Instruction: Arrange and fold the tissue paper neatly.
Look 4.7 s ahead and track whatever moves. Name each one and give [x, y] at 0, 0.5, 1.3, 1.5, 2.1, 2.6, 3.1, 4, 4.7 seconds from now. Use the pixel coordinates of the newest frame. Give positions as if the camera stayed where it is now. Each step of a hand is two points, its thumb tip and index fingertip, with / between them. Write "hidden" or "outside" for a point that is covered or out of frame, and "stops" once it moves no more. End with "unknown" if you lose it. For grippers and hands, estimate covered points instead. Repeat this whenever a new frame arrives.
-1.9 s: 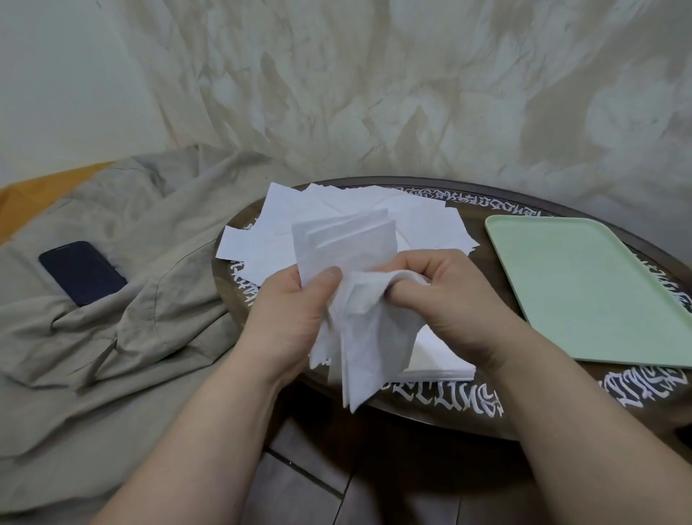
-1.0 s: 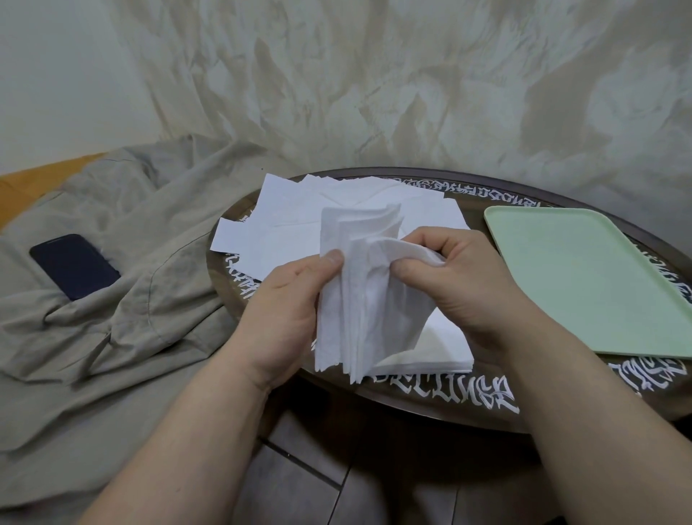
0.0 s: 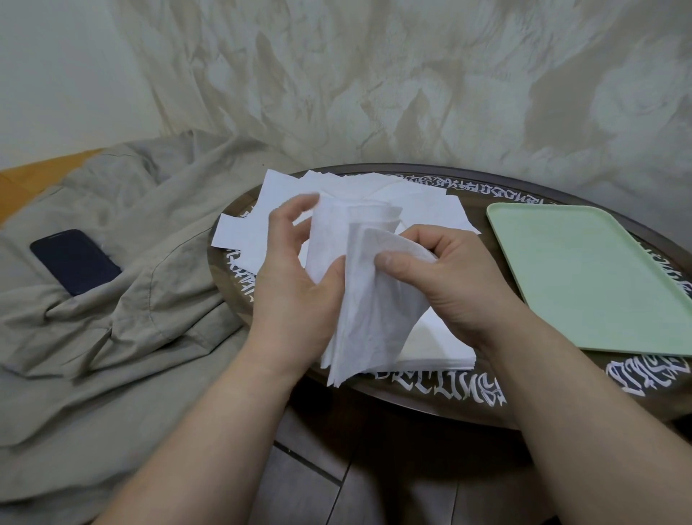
folded white tissue bundle: [365, 290] [372, 287] [380, 286] [383, 296] [382, 310] [379, 302] [369, 290] [366, 289] [374, 297]
left hand: [356, 255]/[330, 202] [362, 261]/[381, 255] [355, 252]/[385, 260] [366, 256]/[389, 270] [365, 255]/[382, 242] [370, 260]/[385, 256] [359, 265]/[372, 237] [340, 261]/[346, 211] [351, 258]/[370, 260]
right hand: [375, 259]/[386, 269] [378, 263]/[380, 262] [380, 252]/[382, 255] [382, 253]/[383, 258] [381, 250]/[388, 251] [373, 256]/[379, 262] [360, 269]/[362, 251] [386, 261]/[391, 258] [388, 260]/[394, 259]

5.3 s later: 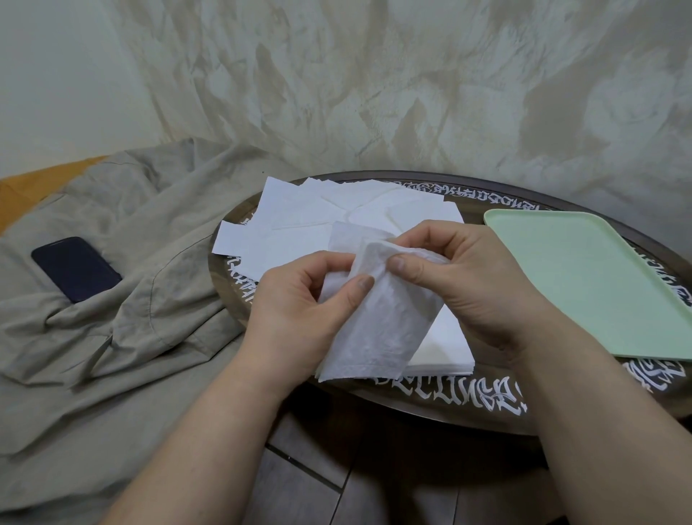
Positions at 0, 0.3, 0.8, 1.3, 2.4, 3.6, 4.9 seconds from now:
folded white tissue bundle: [376, 305] [375, 304] [368, 298] [351, 298] [362, 314] [376, 311] [363, 301]
left hand: [368, 279]/[375, 265] [370, 273]/[376, 266] [360, 272]/[365, 275] [291, 260]/[314, 248] [321, 242]/[329, 253] [366, 267]/[378, 273] [332, 244]/[340, 252]
right hand: [386, 264]/[389, 262] [385, 264]/[388, 260] [372, 266]/[379, 265] [386, 276]/[387, 283] [385, 267]/[393, 260] [378, 261]/[383, 264] [364, 257]/[361, 242]

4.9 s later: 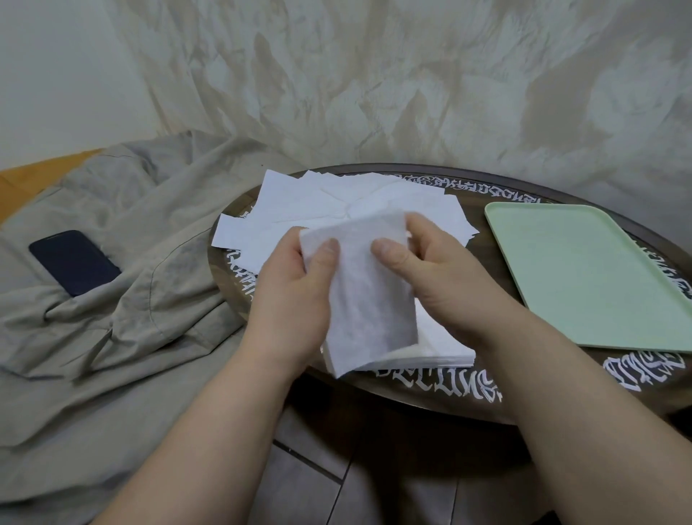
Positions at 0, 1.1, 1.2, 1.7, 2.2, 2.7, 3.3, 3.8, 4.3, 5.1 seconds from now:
folded white tissue bundle: [364, 292] [406, 314] [406, 316] [406, 320] [412, 326] [411, 326] [402, 326] stops
crumpled white tissue bunch: hidden hidden hidden hidden hidden hidden hidden hidden [307, 266] [300, 209]
left hand: [333, 235]/[341, 243] [359, 315]/[353, 304] [359, 324]/[356, 308] [358, 324]/[353, 302] [389, 365]/[386, 346] [389, 362]/[386, 357] [364, 339]/[369, 302] [360, 289]/[361, 254] [293, 282]/[287, 272] [266, 257]/[234, 215]
right hand: [366, 248]/[362, 233] [460, 348]/[446, 308] [461, 348]/[448, 306] [465, 345]/[454, 310] [456, 349]/[467, 338] [456, 361]/[464, 362] [444, 339]/[433, 303] [418, 280]/[413, 245] [322, 282]/[313, 247] [313, 192]/[311, 202]

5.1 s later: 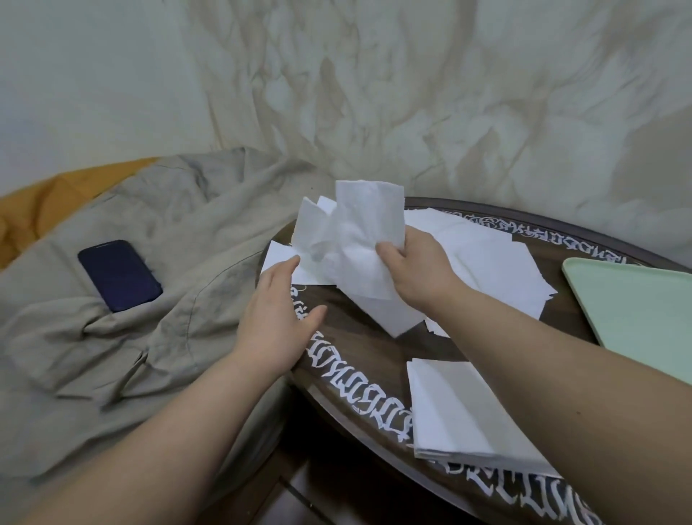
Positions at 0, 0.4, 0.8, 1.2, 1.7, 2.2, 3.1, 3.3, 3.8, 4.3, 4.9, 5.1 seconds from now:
crumpled white tissue bunch: [365, 254] [398, 254] [410, 272] [490, 216] [505, 263] [472, 349] [455, 395] [459, 401] [486, 445] [449, 418] [443, 431] [440, 429]
left hand: [322, 303]/[293, 252] [384, 303]/[374, 253] [375, 309]/[372, 265] [378, 294]/[370, 247] [420, 205]/[432, 252] [421, 351]/[433, 292] [449, 383]/[441, 355] [444, 386]/[437, 356] [448, 370]/[437, 353] [425, 405]/[440, 369] [477, 384]/[470, 346] [466, 374]/[461, 339]
right hand: [384, 238]/[378, 248] [403, 243]/[396, 229] [417, 276]/[415, 262] [491, 229]/[492, 203] [528, 263]/[504, 230] [495, 370]/[484, 328] [509, 327]/[514, 305] [514, 342]/[506, 329] [510, 389]/[516, 411] [487, 376]/[490, 387] [463, 385]/[437, 332] [464, 386]/[437, 333]

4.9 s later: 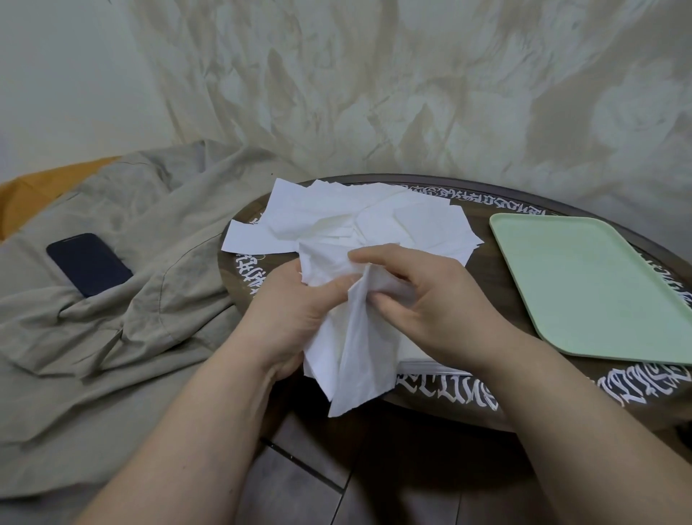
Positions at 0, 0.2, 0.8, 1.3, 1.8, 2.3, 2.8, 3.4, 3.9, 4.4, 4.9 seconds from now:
crumpled white tissue bunch: [353, 325] [352, 325] [360, 320] [370, 323] [371, 325] [371, 326] [371, 324] [366, 319] [358, 298] [361, 301] [373, 294]
left hand: [369, 281]/[372, 262] [366, 280]/[368, 260] [386, 290]/[377, 263] [353, 276]/[355, 269] [363, 285]/[375, 279] [375, 297]/[379, 278] [372, 293]/[377, 276] [363, 288]/[369, 279] [330, 252]/[336, 245] [320, 240]/[343, 244] [307, 260]/[330, 262]
right hand: [369, 292]/[346, 253] [367, 290]/[344, 253] [385, 268]/[386, 270] [389, 288]/[391, 300] [382, 284]/[388, 291] [380, 282]/[386, 286] [381, 279]/[389, 284] [377, 280]/[386, 277] [401, 289]/[398, 293] [396, 281]/[393, 290] [431, 265]/[428, 275]

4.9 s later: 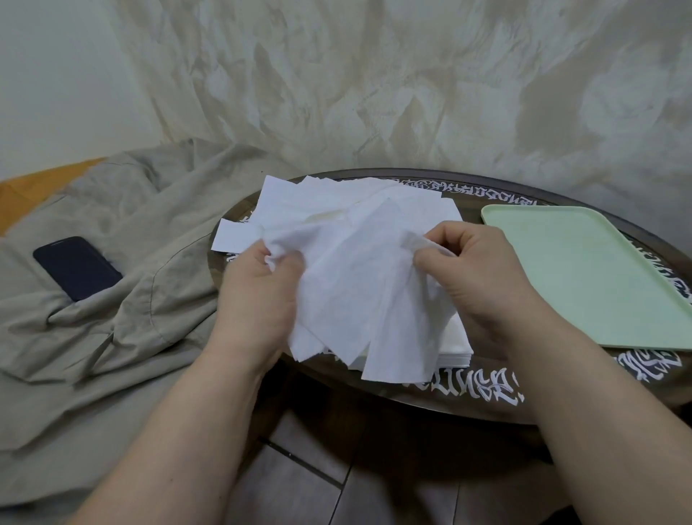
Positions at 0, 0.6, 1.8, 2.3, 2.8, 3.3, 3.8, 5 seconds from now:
crumpled white tissue bunch: [362, 289] [357, 306] [366, 322] [368, 323] [358, 315] [367, 305] [369, 286] [370, 302]
left hand: [294, 256]/[318, 257] [337, 260]/[351, 255] [360, 285]/[377, 287] [363, 292]/[378, 283] [334, 277]/[367, 280] [332, 285]/[369, 277] [308, 300]/[355, 260] [329, 258]/[342, 262]
right hand: [420, 258]/[417, 268] [392, 296]/[399, 299] [372, 276]/[379, 280] [371, 277]/[379, 281] [382, 271]/[390, 277] [393, 268]/[401, 270] [412, 237]/[418, 238] [386, 264]/[395, 265]

